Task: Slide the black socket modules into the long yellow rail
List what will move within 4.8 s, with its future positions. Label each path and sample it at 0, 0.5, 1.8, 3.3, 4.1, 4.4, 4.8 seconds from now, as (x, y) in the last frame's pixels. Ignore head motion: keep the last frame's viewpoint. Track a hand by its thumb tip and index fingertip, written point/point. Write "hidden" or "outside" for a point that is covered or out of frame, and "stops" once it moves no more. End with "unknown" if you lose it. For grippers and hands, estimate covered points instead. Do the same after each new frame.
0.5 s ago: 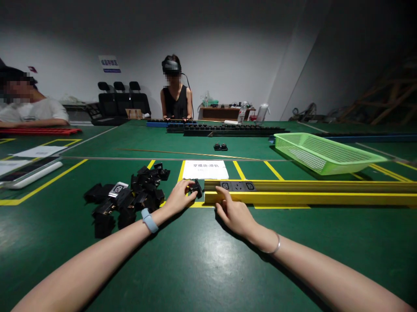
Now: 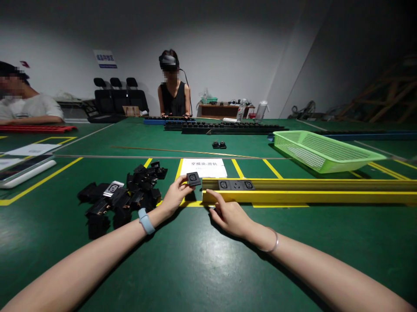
black socket module with IEC outlet: (194, 179) (193, 180) (196, 185) (199, 185) (206, 185) (210, 186) (213, 186)
left hand: (194, 186)/(193, 177) (195, 188)/(196, 179) (199, 190)/(197, 185) (198, 192)/(199, 184) (196, 197)/(204, 184) (196, 201)/(207, 185) (197, 202)/(210, 185)
right hand: (212, 210)/(208, 190) (212, 210)/(208, 191) (211, 211)/(208, 203) (211, 211)/(208, 203) (211, 209)/(210, 207) (210, 207)/(213, 211) (209, 209)/(215, 216)

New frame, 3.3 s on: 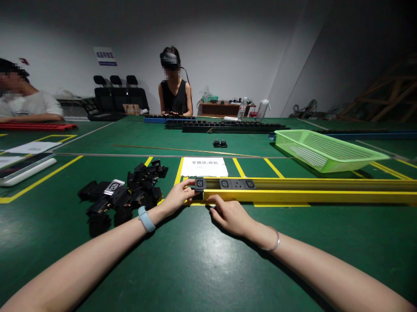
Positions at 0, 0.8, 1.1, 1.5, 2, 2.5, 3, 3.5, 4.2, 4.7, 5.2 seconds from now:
black socket module with IEC outlet: (200, 184) (207, 184) (211, 185) (214, 185) (217, 184) (216, 183) (216, 183) (217, 183) (218, 183) (221, 183) (224, 183)
black socket module with IEC outlet: (225, 184) (225, 184) (225, 184) (225, 184) (225, 184) (225, 184) (225, 184) (227, 183) (229, 184) (231, 183) (235, 184)
dark grey multi-pin socket module: (238, 184) (238, 184) (238, 184) (238, 184) (238, 184) (238, 184) (238, 184) (240, 184) (241, 183) (244, 184) (248, 183)
black socket module with IEC outlet: (250, 184) (250, 184) (250, 184) (250, 184) (250, 184) (250, 184) (250, 184) (253, 183) (254, 184) (256, 184) (261, 184)
left hand: (200, 191)/(200, 183) (198, 196)/(206, 183) (197, 199)/(208, 184) (199, 200)/(211, 184) (202, 200)/(213, 182) (207, 199)/(214, 187) (205, 201)/(212, 199) (210, 197)/(212, 198) (210, 194)/(211, 199) (209, 194)/(213, 198) (209, 193)/(206, 202)
right hand: (212, 210)/(209, 202) (212, 208)/(211, 206) (212, 206)/(214, 210) (210, 208)/(216, 215) (211, 207)/(216, 215) (212, 201)/(210, 186) (213, 201)/(210, 184) (213, 202)/(209, 185) (212, 201)/(211, 187) (214, 200)/(214, 187) (217, 200)/(218, 188)

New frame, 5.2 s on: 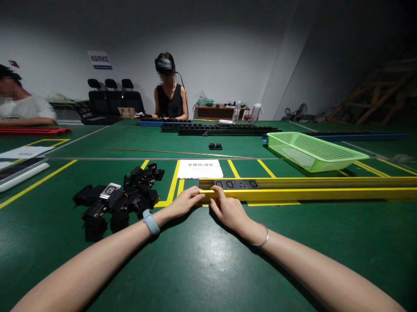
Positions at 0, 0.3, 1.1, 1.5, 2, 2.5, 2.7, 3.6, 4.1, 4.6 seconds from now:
black socket module with IEC outlet: (219, 184) (223, 184) (228, 184) stops
black socket module with IEC outlet: (229, 185) (234, 184) (239, 185) stops
dark grey multi-pin socket module: (242, 184) (246, 184) (251, 185) stops
black socket module with IEC outlet: (253, 184) (257, 184) (262, 184) stops
left hand: (205, 194)/(202, 203) (205, 195)/(202, 203) (201, 199)/(206, 194) (190, 193)/(200, 186) (173, 195)/(183, 182) (191, 194)/(190, 178) (193, 195)/(193, 179) (195, 189)/(189, 178) stops
right hand: (213, 200)/(213, 189) (216, 199)/(216, 189) (219, 198)/(220, 188) (214, 203)/(212, 188) (214, 203)/(212, 188) (214, 203)/(212, 188) (214, 203)/(212, 188) (212, 208)/(206, 194) (212, 215)/(206, 214) (212, 215)/(206, 214)

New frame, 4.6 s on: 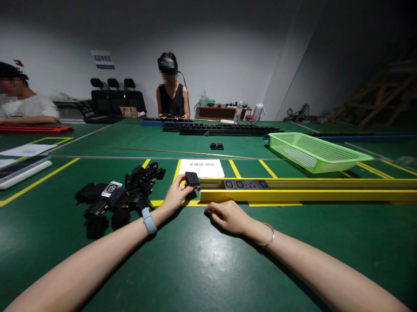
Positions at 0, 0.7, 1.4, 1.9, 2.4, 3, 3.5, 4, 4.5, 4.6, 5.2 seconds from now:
dark grey multi-pin socket module: (192, 179) (191, 179) (193, 181) (195, 184) (195, 185) (196, 185) (197, 185) (200, 185) (204, 184) (205, 184) (211, 185)
left hand: (195, 185)/(192, 175) (195, 185)/(190, 176) (196, 187)/(194, 178) (197, 194)/(196, 182) (196, 194)/(198, 183) (197, 194)/(199, 185) (198, 194)/(198, 183) (196, 195)/(199, 184) (191, 198)/(204, 184) (191, 198)/(204, 183) (196, 199)/(209, 183)
right hand: (213, 214)/(207, 213) (213, 214)/(208, 214) (213, 214)/(208, 214) (213, 214)/(208, 214) (214, 214)/(207, 214) (213, 214)/(207, 214) (213, 214)/(208, 214) (213, 203)/(213, 206) stops

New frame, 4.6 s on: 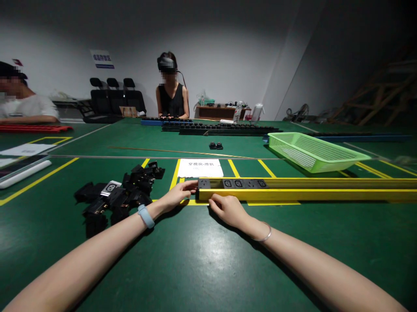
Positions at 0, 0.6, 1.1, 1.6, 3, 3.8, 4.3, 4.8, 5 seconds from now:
dark grey multi-pin socket module: (204, 184) (210, 184) (215, 184) stops
black socket module: (159, 172) (159, 172) (159, 172) (159, 172) (161, 171) (163, 170) (165, 170) (181, 172) (181, 173)
left hand: (190, 198)/(203, 183) (195, 198)/(208, 182) (196, 199)/(213, 184) (200, 198)/(211, 184) (177, 180)/(172, 173) (181, 181)/(177, 176) (181, 181)/(179, 177) (181, 182)/(182, 178) (181, 182)/(183, 179)

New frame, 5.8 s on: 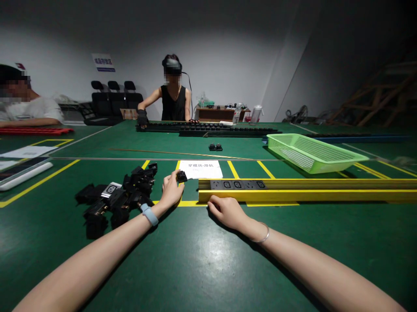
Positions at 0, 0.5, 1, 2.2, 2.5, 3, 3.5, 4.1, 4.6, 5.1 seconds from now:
black socket module: (182, 177) (184, 180) (185, 181) (188, 184) (185, 183) (186, 182) (186, 181) (179, 172) (182, 173) (186, 176)
left hand: (181, 184)/(180, 172) (185, 186)/(183, 175) (185, 185)/(185, 177) (188, 179)/(188, 182) (182, 177)/(183, 177) (183, 187)/(183, 178) (187, 184)/(184, 179) (178, 174)/(180, 174) (184, 177)/(185, 173) (190, 181)/(189, 172)

